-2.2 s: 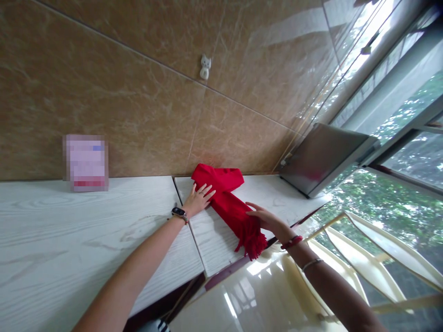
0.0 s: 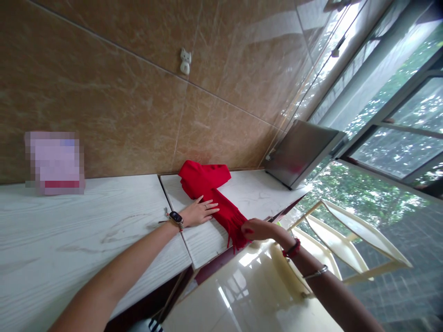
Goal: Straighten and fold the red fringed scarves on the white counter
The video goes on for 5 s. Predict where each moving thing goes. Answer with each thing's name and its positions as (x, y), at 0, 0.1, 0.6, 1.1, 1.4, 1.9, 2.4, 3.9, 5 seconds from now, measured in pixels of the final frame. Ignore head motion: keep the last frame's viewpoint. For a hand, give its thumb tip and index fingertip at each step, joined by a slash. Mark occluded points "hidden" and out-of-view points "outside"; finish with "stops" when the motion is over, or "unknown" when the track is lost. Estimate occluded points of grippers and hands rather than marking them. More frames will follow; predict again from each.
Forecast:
left hand: (212, 217)/(220, 211) (212, 217)/(220, 211) (212, 218)/(219, 210) (211, 217)/(219, 210) (211, 217)/(219, 210) (210, 211)/(217, 202) (207, 205)/(212, 194) (190, 200)/(182, 184) (137, 183)/(142, 170)
right hand: (249, 236)/(246, 241) (257, 239)/(258, 244) (253, 230)/(256, 236) (233, 233)/(233, 240) (238, 217)/(237, 224) (240, 218)/(235, 217) (225, 211)/(226, 197) (202, 196)/(205, 184) unknown

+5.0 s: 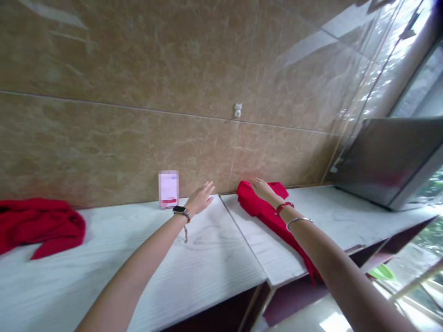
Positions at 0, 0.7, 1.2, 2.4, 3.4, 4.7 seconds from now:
red fringed scarf: (48, 226) (48, 226) (48, 226) (48, 226) (57, 231) (208, 212)
left hand: (213, 197)/(215, 187) (246, 191)/(248, 191) (245, 191)/(245, 183) (82, 240)/(82, 224) (25, 255)/(1, 246) (70, 235)/(57, 217)

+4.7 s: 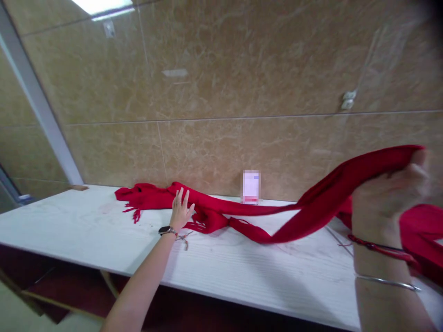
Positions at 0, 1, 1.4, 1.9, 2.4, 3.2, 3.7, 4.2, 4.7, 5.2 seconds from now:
red fringed scarf: (298, 214) (298, 214) (260, 223) (261, 225) (248, 228) (269, 232) (269, 232) (269, 232) (252, 228) (253, 224)
red fringed scarf: (145, 197) (145, 197) (145, 197) (145, 197) (145, 197) (154, 192) (149, 200) (146, 198) (152, 197) (152, 197)
left hand: (193, 204)/(189, 190) (205, 218)/(200, 196) (202, 214)/(199, 197) (234, 228)/(233, 206) (217, 231)/(216, 206) (148, 196)/(140, 191) (152, 198)/(149, 193) (168, 201)/(168, 190) (227, 218)/(228, 203) (213, 212)/(219, 204)
right hand: (397, 167)/(408, 145) (344, 199)/(343, 192) (264, 214)/(263, 199) (275, 213)/(268, 201) (240, 206)/(238, 193) (183, 161)/(183, 156) (157, 200)/(161, 193) (193, 192)/(193, 186) (259, 219)/(260, 204) (287, 205)/(281, 195)

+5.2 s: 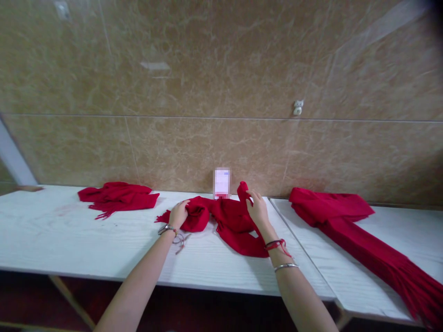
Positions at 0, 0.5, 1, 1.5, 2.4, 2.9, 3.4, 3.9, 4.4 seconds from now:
red fringed scarf: (228, 219) (225, 219) (234, 216) (234, 221) (235, 221) (236, 224) (232, 223) (229, 224) (229, 229)
left hand: (184, 209)/(191, 201) (200, 205)/(206, 198) (174, 208)/(177, 193) (200, 216)/(204, 207) (207, 216)/(211, 208) (220, 212)/(223, 208) (217, 209)/(222, 207) stops
right hand: (248, 199)/(244, 191) (225, 215)/(224, 217) (275, 189)/(273, 190) (232, 216)/(230, 216) (230, 215)/(230, 215) (230, 214)/(230, 216) (228, 205)/(227, 207) (230, 205)/(227, 206) (225, 210)/(223, 202)

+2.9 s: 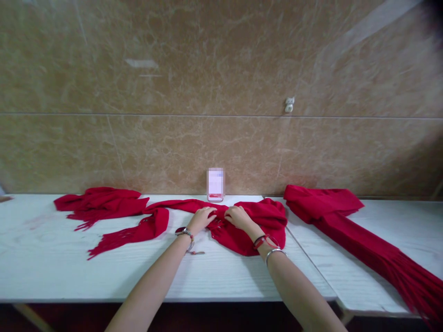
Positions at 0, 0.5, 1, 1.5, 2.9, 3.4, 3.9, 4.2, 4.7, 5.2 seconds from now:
red fringed scarf: (232, 225) (227, 225) (223, 224) (224, 229) (226, 222) (226, 228) (230, 222) (229, 230) (234, 222) (233, 229)
left hand: (215, 215)/(218, 210) (212, 212)/(218, 210) (213, 207)/(215, 207) (214, 208)/(217, 210) (212, 206)/(214, 208) (218, 211)/(218, 210) (208, 207)/(213, 206) (212, 211)/(216, 210) (206, 204)/(210, 204) (212, 209)/(217, 209)
right hand: (226, 217)/(226, 218) (224, 207)/(222, 209) (225, 207)/(222, 208) (221, 213)/(218, 204) (237, 196)/(233, 196) (222, 207)/(219, 209) (240, 194)/(237, 190) (222, 211)/(217, 208) (248, 193)/(247, 194) (222, 208)/(219, 210)

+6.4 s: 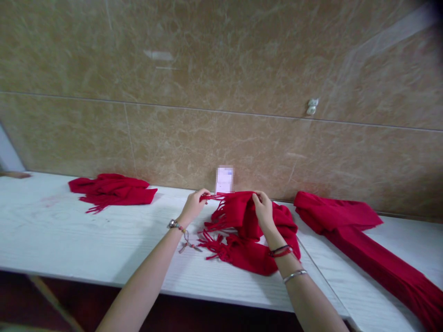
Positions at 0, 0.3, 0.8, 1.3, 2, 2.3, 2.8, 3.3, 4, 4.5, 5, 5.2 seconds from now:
red fringed scarf: (246, 226) (245, 229) (241, 229) (243, 235) (239, 232) (232, 224) (231, 230) (224, 223) (226, 223) (226, 224) (225, 225) (223, 222)
left hand: (206, 200)/(212, 198) (210, 206)/(218, 197) (209, 213)/(214, 205) (221, 206)/(223, 208) (225, 210)/(229, 206) (188, 185)/(193, 185) (224, 211)/(228, 210) (189, 186)/(190, 185) (203, 187)/(205, 190) (220, 204)/(224, 194) (224, 206)/(226, 209) (205, 190)/(206, 192)
right hand: (253, 194)/(250, 195) (244, 199)/(240, 199) (247, 207)/(239, 194) (232, 208)/(226, 203) (234, 205)/(231, 207) (248, 207)/(240, 203) (235, 208)/(233, 209) (237, 204)/(237, 206) (241, 205)/(237, 204) (239, 205)/(234, 205) (234, 207)/(231, 207) (240, 205)/(237, 206)

